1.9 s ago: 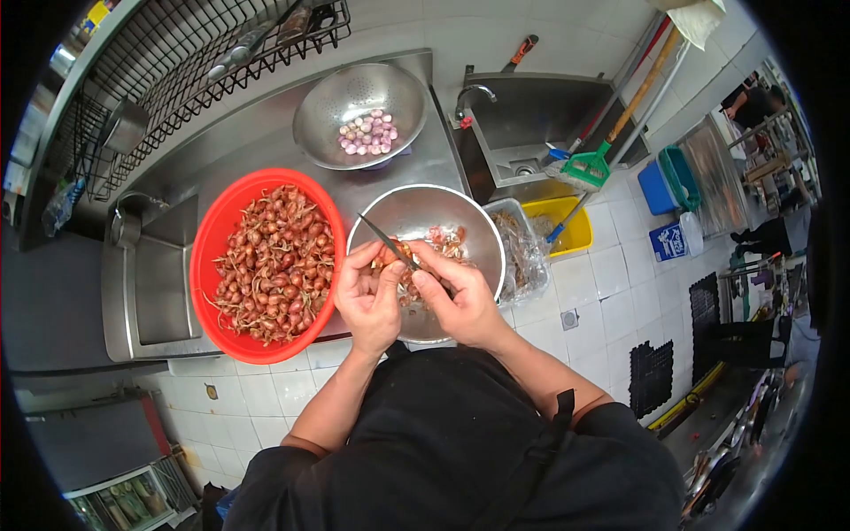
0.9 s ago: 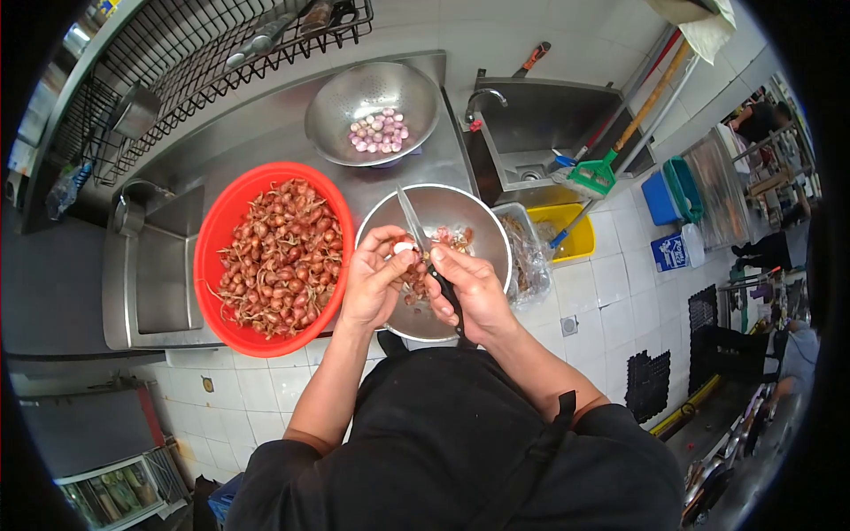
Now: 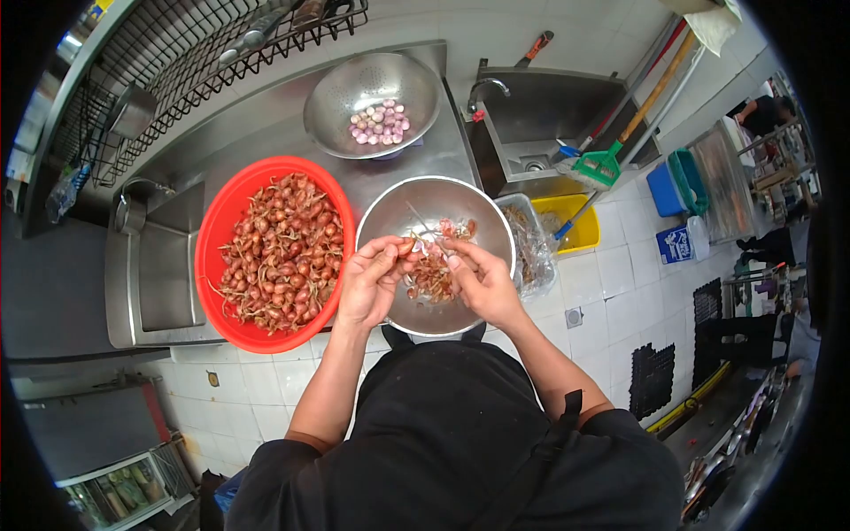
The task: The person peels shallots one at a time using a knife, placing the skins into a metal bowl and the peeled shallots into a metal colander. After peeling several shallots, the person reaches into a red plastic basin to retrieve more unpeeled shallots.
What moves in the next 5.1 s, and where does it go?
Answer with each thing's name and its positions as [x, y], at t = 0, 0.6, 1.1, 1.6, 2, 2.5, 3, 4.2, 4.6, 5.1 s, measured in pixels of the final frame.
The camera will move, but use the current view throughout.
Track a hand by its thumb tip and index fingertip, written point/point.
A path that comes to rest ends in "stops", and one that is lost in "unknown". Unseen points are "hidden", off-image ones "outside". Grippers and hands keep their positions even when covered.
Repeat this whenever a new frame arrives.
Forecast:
black-handled knife: [437, 239] [422, 252] [433, 244] [450, 253] [415, 259] [410, 265] [416, 261] [400, 268] [410, 256] [412, 271]
small shallot: [404, 247] [406, 249] [407, 247] [390, 242] [392, 245] [388, 240] [393, 243] [386, 249] [397, 258] [403, 255]
left hand: [387, 245]/[398, 240] [410, 251]/[402, 235] [398, 245]/[402, 225] [376, 246]/[390, 229] [381, 248]/[387, 227] [379, 245]/[384, 224] [383, 248]/[389, 228] [385, 261]/[385, 237] [386, 265]/[394, 239] [392, 262]/[398, 233]
right hand: [451, 258]/[443, 244] [432, 266]/[427, 233] [442, 242]/[426, 231] [458, 250]/[451, 243] [430, 273]/[434, 272] [429, 283]/[434, 286] [433, 281]/[440, 282] [415, 281]/[404, 240] [432, 276]/[411, 249] [430, 283]/[420, 241]

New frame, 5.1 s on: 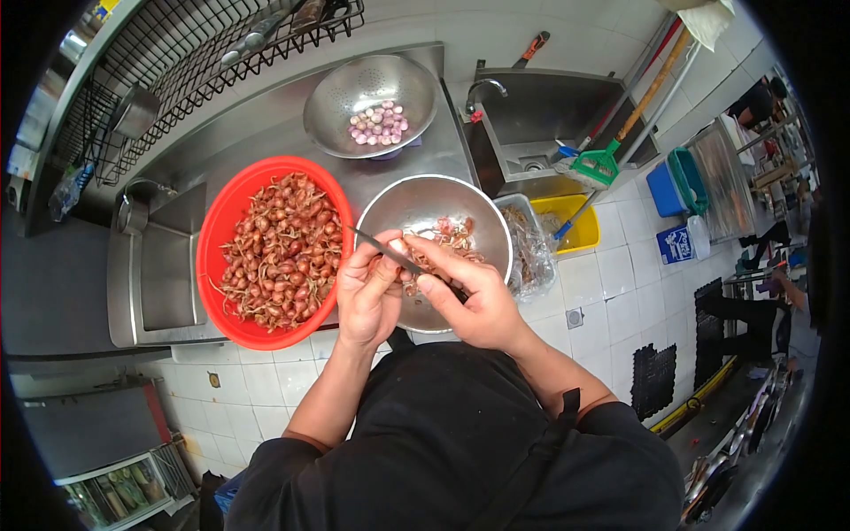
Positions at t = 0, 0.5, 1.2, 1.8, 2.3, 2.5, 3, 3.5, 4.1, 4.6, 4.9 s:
black-handled knife: [405, 263] [409, 248] [418, 230] [405, 244] [426, 236] [434, 228] [403, 246] [419, 229] [423, 249] [466, 236] [471, 242]
small shallot: [397, 248] [395, 246] [392, 243] [397, 246] [393, 243] [394, 240] [394, 241] [395, 240] [409, 249] [402, 214] hidden
round shallot: hidden hidden hidden [366, 262] [369, 257] [370, 256] [373, 252] [379, 256] [385, 261] [385, 191] [385, 164]
left hand: [387, 254]/[393, 226] [384, 252]/[391, 225] [381, 244]/[392, 218] [390, 251]/[388, 229] [381, 244]/[387, 220] [384, 238]/[391, 215] [395, 247]/[386, 224] [386, 246]/[386, 224] [404, 255]/[400, 231] [386, 210]/[394, 205] [365, 129]/[367, 141]
right hand: [423, 274]/[413, 234] [425, 262]/[411, 225] [431, 245]/[415, 223] [423, 267]/[410, 232] [438, 244]/[422, 223] [446, 238]/[428, 219] [418, 261]/[405, 225] [433, 257]/[418, 232] [439, 261]/[422, 231] [477, 242]/[462, 238] [482, 245]/[479, 261]

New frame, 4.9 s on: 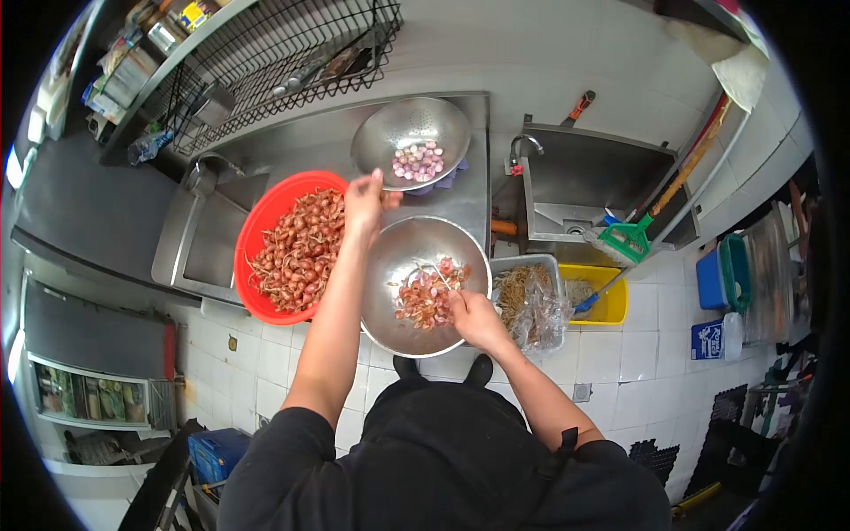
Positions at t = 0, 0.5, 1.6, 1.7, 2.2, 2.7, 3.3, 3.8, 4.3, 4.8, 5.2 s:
black-handled knife: [446, 284] [433, 271] [372, 260] [376, 261] [397, 285] [352, 271] [358, 279] [338, 278] [351, 266] [347, 275] [349, 272]
round shallot: [390, 199] [396, 271] [365, 264] [368, 261] [350, 259] [347, 266] [354, 267] [343, 265] stops
left hand: [376, 167]/[381, 177] [384, 249]/[400, 260] [366, 271]/[361, 250] [361, 266]/[365, 247] [337, 250]/[354, 244] [338, 267]/[350, 250] [348, 268]/[357, 248] [338, 271]/[346, 249] stops
right hand: [452, 289]/[453, 303] [436, 282]/[443, 281] [372, 269]/[378, 252] [377, 266]/[377, 255] [401, 288]/[409, 276] [357, 288]/[362, 285] [368, 299]/[372, 299] [353, 298]/[353, 260] [363, 289]/[360, 263] [357, 295]/[351, 263] [359, 291]/[354, 259]

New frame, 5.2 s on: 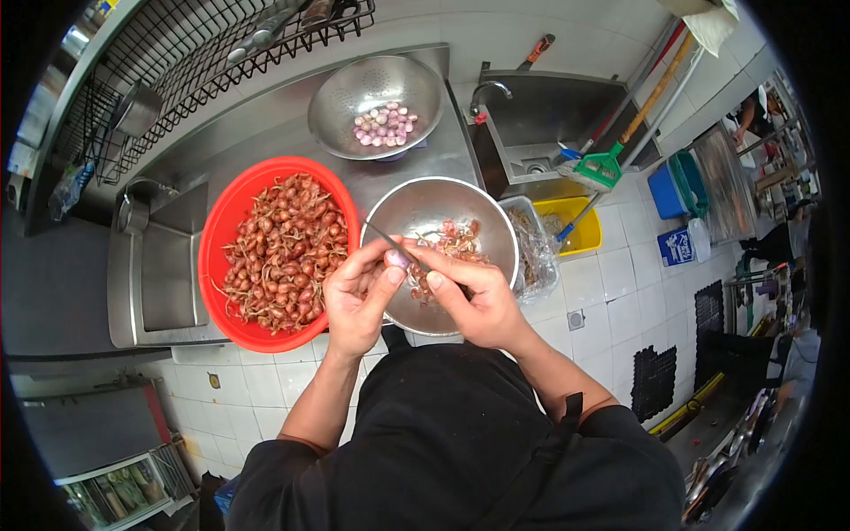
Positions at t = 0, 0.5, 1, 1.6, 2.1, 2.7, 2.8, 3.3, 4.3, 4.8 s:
black-handled knife: [413, 259] [425, 242] [421, 257] [435, 243] [451, 228] [440, 247] [443, 243] [433, 262] [440, 251] [423, 264]
round shallot: [397, 259] [396, 259] [397, 259] [397, 248] [404, 238] hidden hidden hidden hidden hidden
shallot with dry stem: hidden hidden hidden hidden hidden hidden hidden hidden [396, 255] [413, 249]
left hand: [395, 266]/[392, 232] [394, 269]/[392, 233] [385, 258]/[383, 224] [387, 251]/[389, 217] [388, 242]/[396, 220] [363, 135]/[344, 128] [360, 179]/[356, 174] [260, 243]/[257, 230] [384, 255]/[383, 238] [407, 255]/[402, 242]
right hand: [435, 278]/[416, 240] [437, 262]/[421, 237] [434, 270]/[426, 227] [445, 248]/[427, 228] [457, 246]/[447, 223] [445, 251]/[443, 267] [449, 249]/[454, 261] [432, 264]/[447, 272] [453, 264]/[459, 266] [435, 276]/[428, 246]

